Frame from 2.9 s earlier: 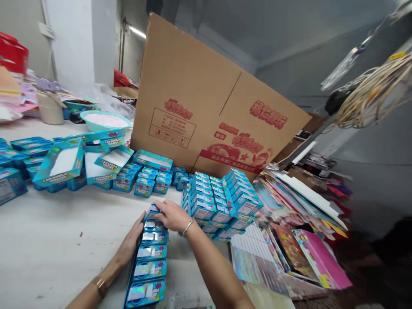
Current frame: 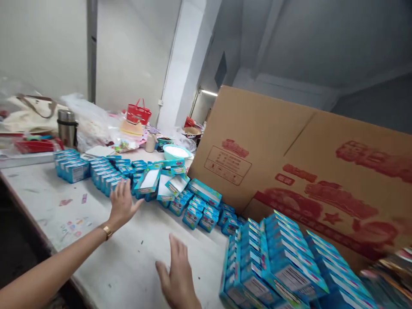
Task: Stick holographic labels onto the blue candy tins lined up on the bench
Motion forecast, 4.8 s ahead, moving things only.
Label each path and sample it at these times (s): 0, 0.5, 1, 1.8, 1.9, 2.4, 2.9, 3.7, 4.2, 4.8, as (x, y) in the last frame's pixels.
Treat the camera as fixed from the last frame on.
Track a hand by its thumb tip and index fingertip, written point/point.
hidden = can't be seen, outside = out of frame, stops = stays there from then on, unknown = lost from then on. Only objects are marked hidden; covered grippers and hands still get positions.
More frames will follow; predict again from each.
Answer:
teal display tray: (148, 180) (134, 226) (117, 231) (117, 231) (117, 231) (117, 231) (117, 231) (117, 231) (117, 231) (123, 288)
teal display tray: (165, 187) (181, 205) (180, 282) stops
row of five blue candy boxes: (109, 179) (109, 179) (109, 179) (110, 188) (109, 188) (107, 189) (116, 199) (132, 247) (135, 256) (138, 249)
left hand: (148, 197)/(136, 181) (126, 260)/(135, 266) (103, 214)/(96, 204) (94, 179)/(96, 178) (91, 179)/(93, 178) (89, 176)/(94, 174) (96, 183)/(110, 178) (119, 221)/(138, 217) (124, 223)/(137, 219) (125, 220)/(141, 222)
right hand: (162, 258)/(170, 232) (176, 222)/(174, 220) (139, 220)/(142, 212) (127, 178)/(120, 179) (126, 177)/(120, 178) (120, 169)/(113, 171) (131, 180)/(132, 176) (151, 226)/(156, 217) (163, 228)/(162, 222) unknown

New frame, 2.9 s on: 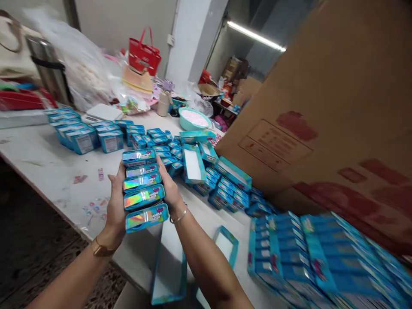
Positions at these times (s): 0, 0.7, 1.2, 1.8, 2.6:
teal display tray: (170, 264) (170, 264) (170, 264) outside outside
row of five blue candy boxes: (143, 191) (169, 243) (172, 248) (173, 240) (176, 242)
left hand: (113, 172)/(128, 160) (150, 216)/(168, 206) (155, 216)/(166, 206) (156, 211)/(171, 209) (183, 204)/(180, 200)
right hand: (160, 167)/(156, 157) (189, 222)/(188, 206) (205, 227)/(196, 212) unknown

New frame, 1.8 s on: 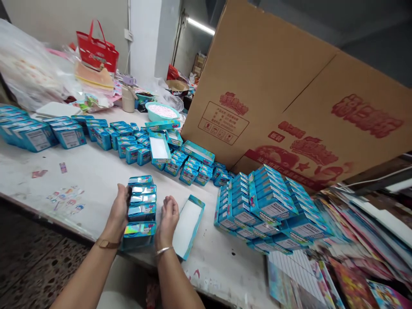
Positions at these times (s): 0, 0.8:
teal display tray: (138, 240) (126, 239)
left hand: (120, 186)/(138, 185) (146, 177)/(145, 177)

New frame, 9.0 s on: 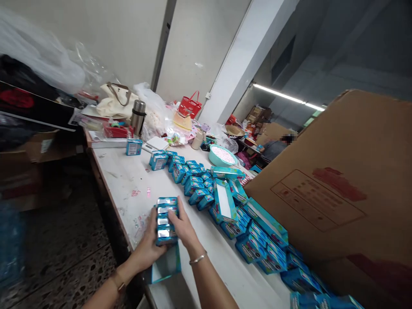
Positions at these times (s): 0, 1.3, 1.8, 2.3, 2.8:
row of four blue candy boxes: (167, 219) (176, 217) stops
blue candy box: (134, 147) hidden (191, 267) (194, 269) (187, 262)
pair of blue candy boxes: (158, 160) (232, 237) (233, 308) (187, 293) (183, 279)
right hand: (168, 208)/(177, 197) (217, 243)/(231, 213) outside/(217, 270) (182, 305)/(174, 263) (188, 291)/(179, 248)

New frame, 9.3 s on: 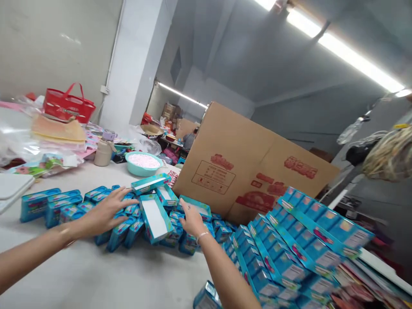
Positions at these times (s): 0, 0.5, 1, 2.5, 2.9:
teal display tray: (154, 218) (53, 253) outside outside outside
teal display tray: (151, 183) (9, 224) hidden outside outside
teal display tray: (167, 195) (172, 193) (61, 205) hidden hidden
teal display tray: (196, 207) (198, 205) (139, 208) hidden hidden
right hand: (182, 220)/(183, 200) (176, 206)/(180, 202) (77, 248)/(95, 239) (19, 266)/(33, 242) (121, 225)/(125, 208)

